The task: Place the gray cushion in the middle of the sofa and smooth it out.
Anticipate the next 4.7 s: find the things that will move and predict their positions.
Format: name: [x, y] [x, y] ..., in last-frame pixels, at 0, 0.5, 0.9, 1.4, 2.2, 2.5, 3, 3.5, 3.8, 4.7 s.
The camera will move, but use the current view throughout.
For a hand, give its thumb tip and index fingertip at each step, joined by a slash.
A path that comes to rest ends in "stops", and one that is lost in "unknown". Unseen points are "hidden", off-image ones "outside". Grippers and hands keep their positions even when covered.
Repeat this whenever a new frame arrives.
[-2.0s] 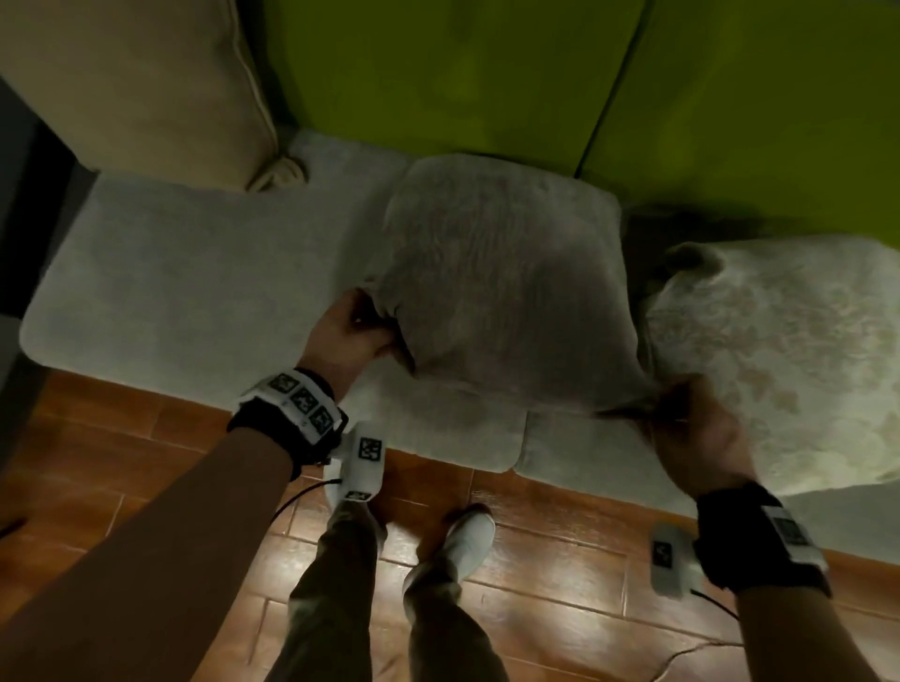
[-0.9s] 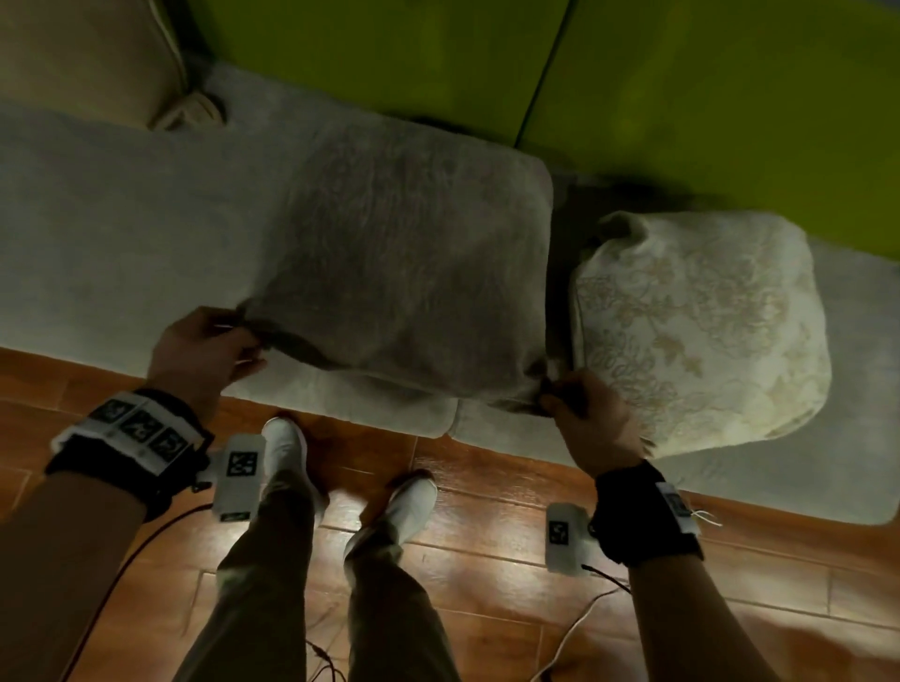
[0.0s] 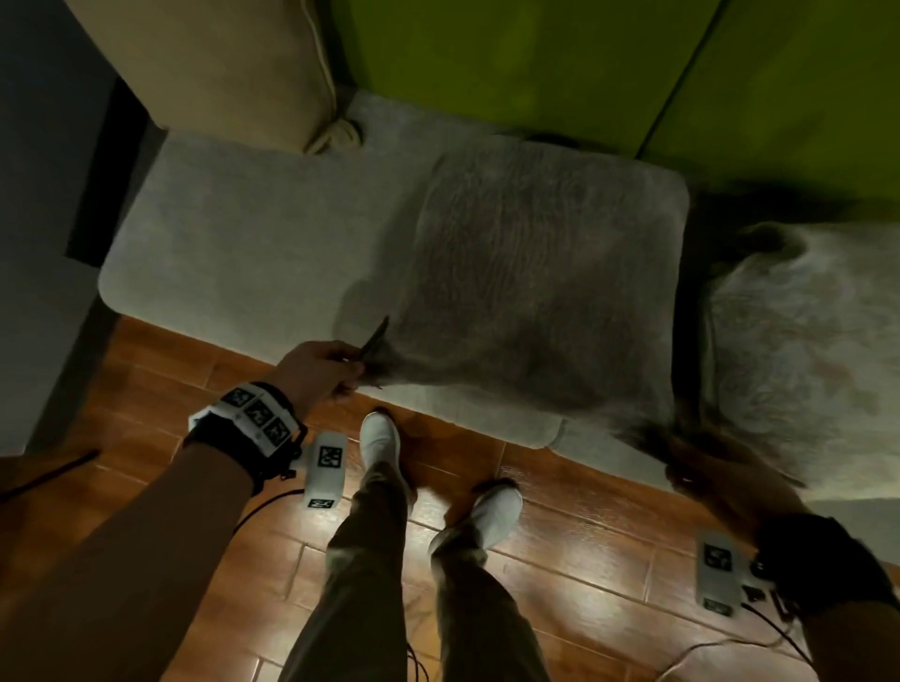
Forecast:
left hand: [358, 371]/[364, 361] [375, 338]/[371, 355] [353, 341]/[333, 352] [522, 367]/[533, 263] [514, 360]/[513, 261] [506, 366]/[508, 268] [511, 362]/[507, 266] [481, 356]/[463, 297] [431, 346]/[411, 305] [505, 342]/[492, 277]
right hand: [675, 442]/[660, 427] [665, 425]/[657, 428] [699, 442]/[697, 427] [539, 356]/[574, 318] [541, 359]/[584, 319] [553, 388]/[601, 351] [582, 371]/[625, 322] [542, 331]/[572, 284] [545, 325]/[574, 276] [526, 336]/[575, 282]

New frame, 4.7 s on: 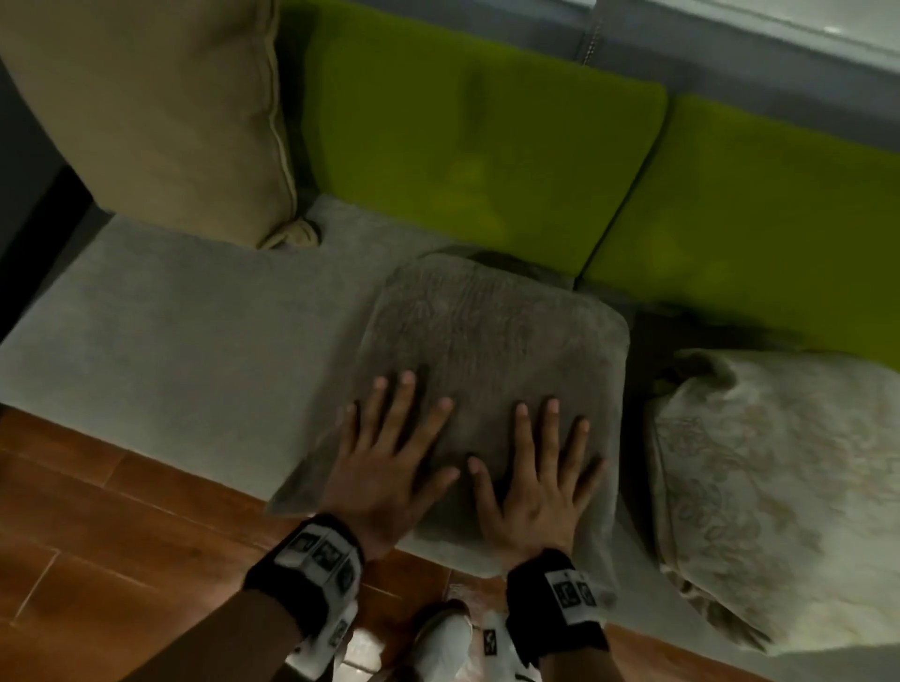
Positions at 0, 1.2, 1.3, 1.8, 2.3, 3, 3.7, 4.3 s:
gray cushion: [478, 408] [477, 403] [474, 405] [478, 406] [478, 406] [471, 420] [478, 419] [485, 385]
left hand: [450, 470]/[439, 398] [304, 467]/[304, 477] [292, 466]/[293, 476] [413, 381]/[406, 324] [408, 334]/[413, 306] [425, 278]/[426, 290] [422, 317]/[430, 297] [425, 215]/[416, 208]
right hand: [474, 462]/[525, 404] [607, 559]/[600, 553] [610, 562]/[609, 552] [597, 470]/[605, 417] [574, 397]/[588, 360] [615, 354]/[597, 350] [654, 299]/[661, 299] [550, 344]/[544, 300]

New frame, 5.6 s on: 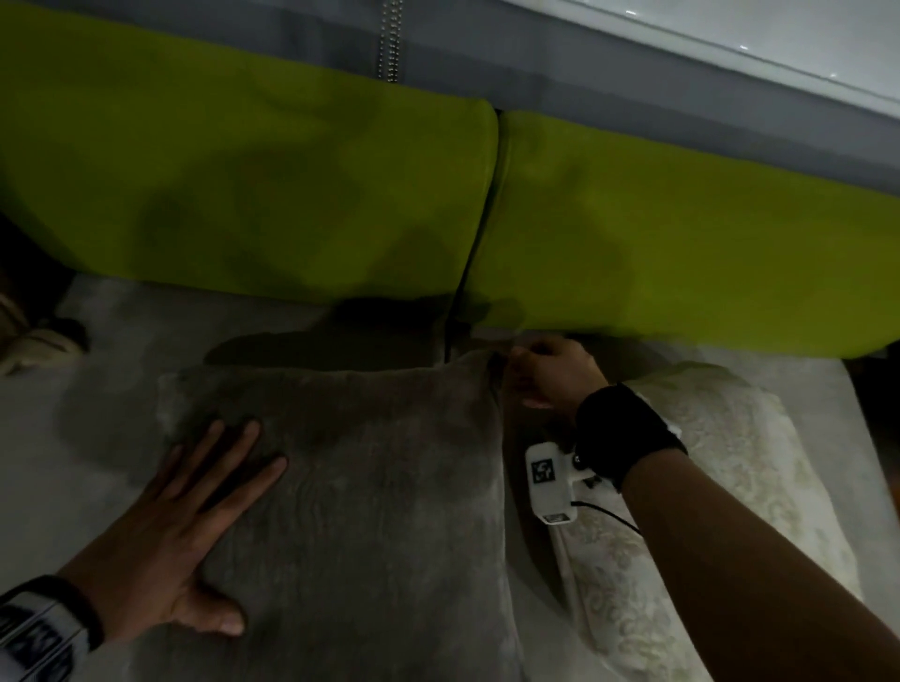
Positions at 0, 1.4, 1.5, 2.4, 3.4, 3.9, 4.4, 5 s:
gray cushion: [345, 534] [342, 541] [342, 541] [342, 541] [346, 552] [343, 556] [341, 572] [336, 574]
left hand: [238, 642]/[276, 467] [313, 513]/[330, 417] [306, 564]/[333, 457] [239, 379]/[225, 342] [167, 376]/[182, 369] [180, 375]/[173, 367] [48, 353]/[65, 344] [178, 353]/[180, 357]
right hand: [508, 350]/[510, 358] [392, 524]/[375, 446] [382, 538]/[367, 461] [451, 403]/[471, 365] [498, 373]/[500, 359] [513, 350]/[513, 353] [543, 424]/[533, 400] [561, 446]/[535, 424]

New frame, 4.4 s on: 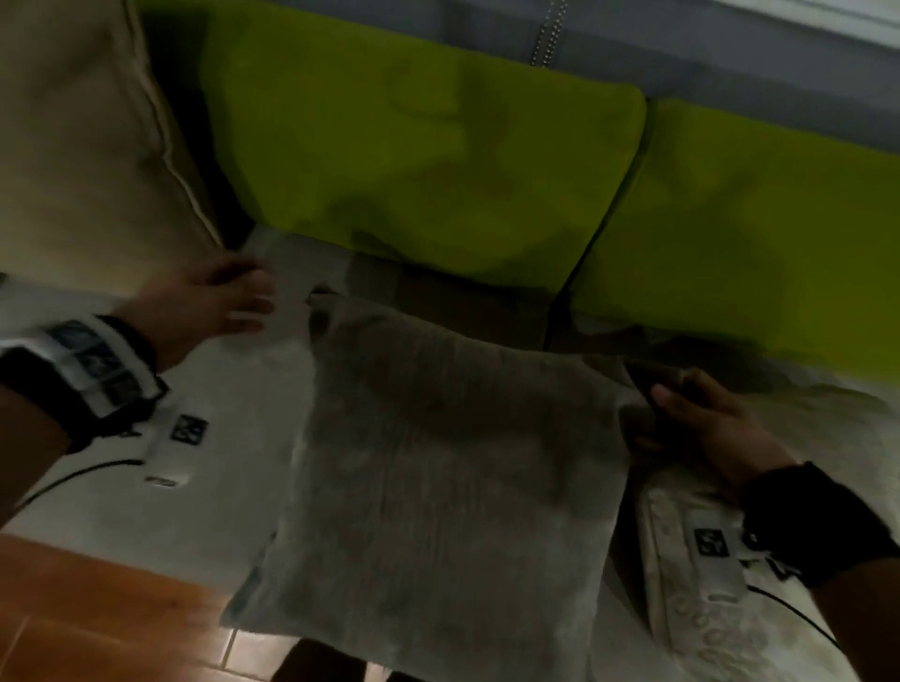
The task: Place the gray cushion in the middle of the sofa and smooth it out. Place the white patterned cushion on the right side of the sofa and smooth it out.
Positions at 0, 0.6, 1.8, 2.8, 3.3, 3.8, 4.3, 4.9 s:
gray cushion: [450, 499] [452, 495] [451, 467] [533, 236] [548, 264] [566, 273] [558, 272] [686, 315]
left hand: [260, 278]/[271, 273] [343, 294]/[342, 298] [307, 310]/[296, 304] [393, 322]/[384, 186] [442, 337]/[420, 282] [492, 261]/[438, 200] [506, 238]/[440, 183] outside
right hand: [665, 402]/[648, 386] [686, 419]/[651, 405] [628, 429]/[662, 404] [722, 295]/[730, 282] [671, 317]/[737, 279] [697, 334]/[743, 285] [664, 326]/[731, 266] outside

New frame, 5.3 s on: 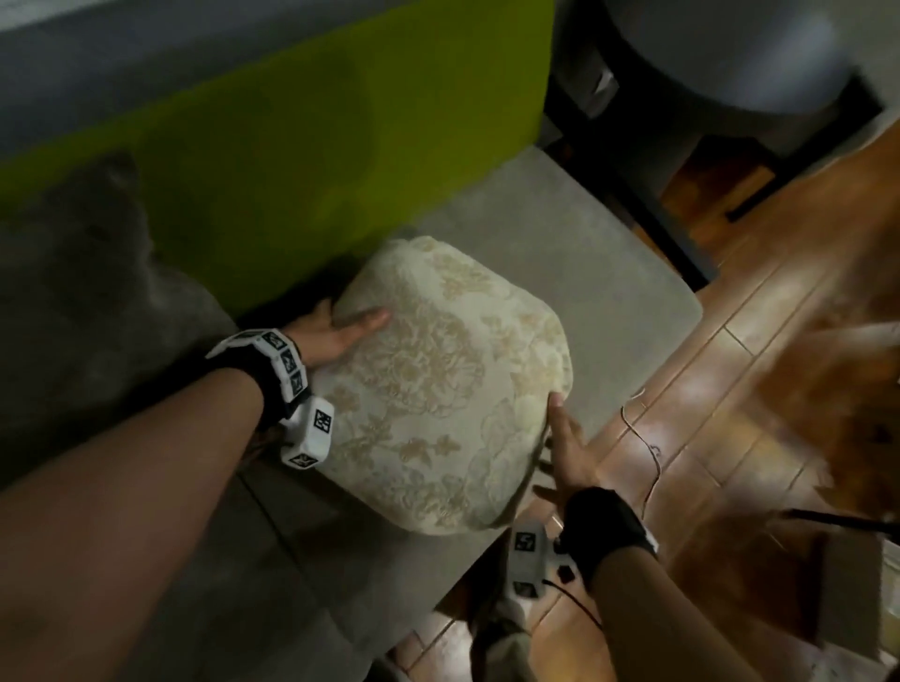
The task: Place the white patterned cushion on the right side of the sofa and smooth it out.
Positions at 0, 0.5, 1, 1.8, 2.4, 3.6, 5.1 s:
white floral patterned cushion: [436, 387] [506, 282] [511, 291] [493, 265] [498, 271] [508, 296] [508, 296]
left hand: [394, 307]/[333, 295] [440, 251]/[390, 275] [438, 373]/[432, 365] [484, 337]/[464, 326] [479, 373]/[472, 364] [605, 314]/[520, 246] [536, 402]/[479, 411]
right hand: [557, 389]/[554, 411] [627, 214]/[602, 244] [600, 221]/[584, 227] [601, 261]/[584, 266] [647, 279]/[658, 266] [599, 257]/[588, 217] [587, 370]/[563, 281]

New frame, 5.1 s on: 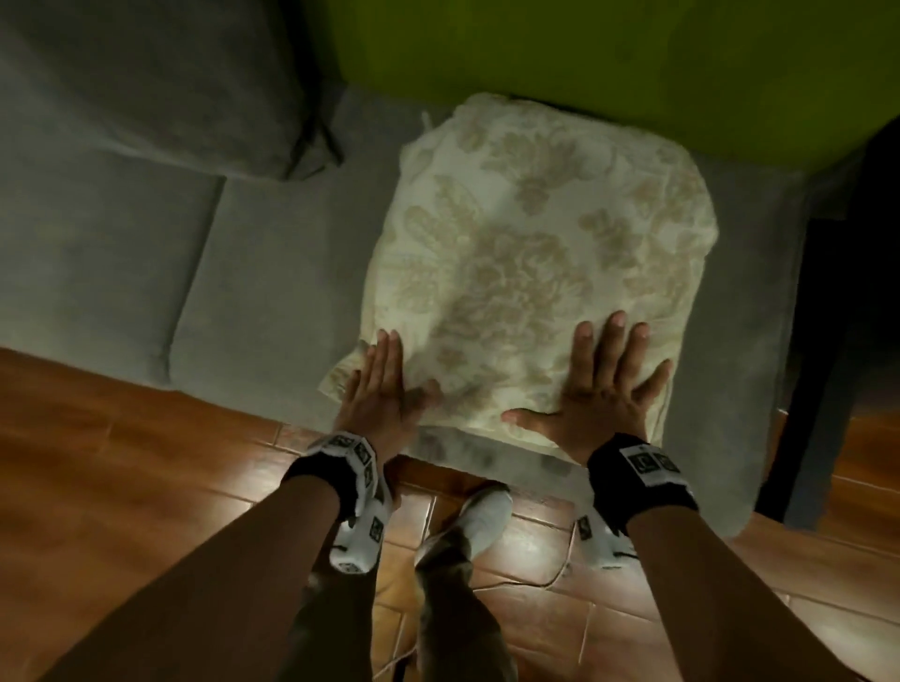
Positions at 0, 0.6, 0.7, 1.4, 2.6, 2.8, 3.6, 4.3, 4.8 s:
left hand: [434, 379]/[397, 334] [340, 339]/[329, 342] [354, 307]/[324, 292] [536, 366]/[513, 265] [367, 325]/[354, 319] [344, 321]/[330, 336] [509, 252]/[510, 180] [512, 161]/[530, 135] [552, 141]/[535, 108]
right hand: [500, 410]/[593, 317] [448, 373]/[483, 295] [453, 378]/[485, 290] [569, 425]/[642, 376] [667, 405]/[645, 398] [679, 406]/[668, 429] [589, 282]/[602, 215] [678, 238]/[676, 234] [701, 156]/[672, 171]

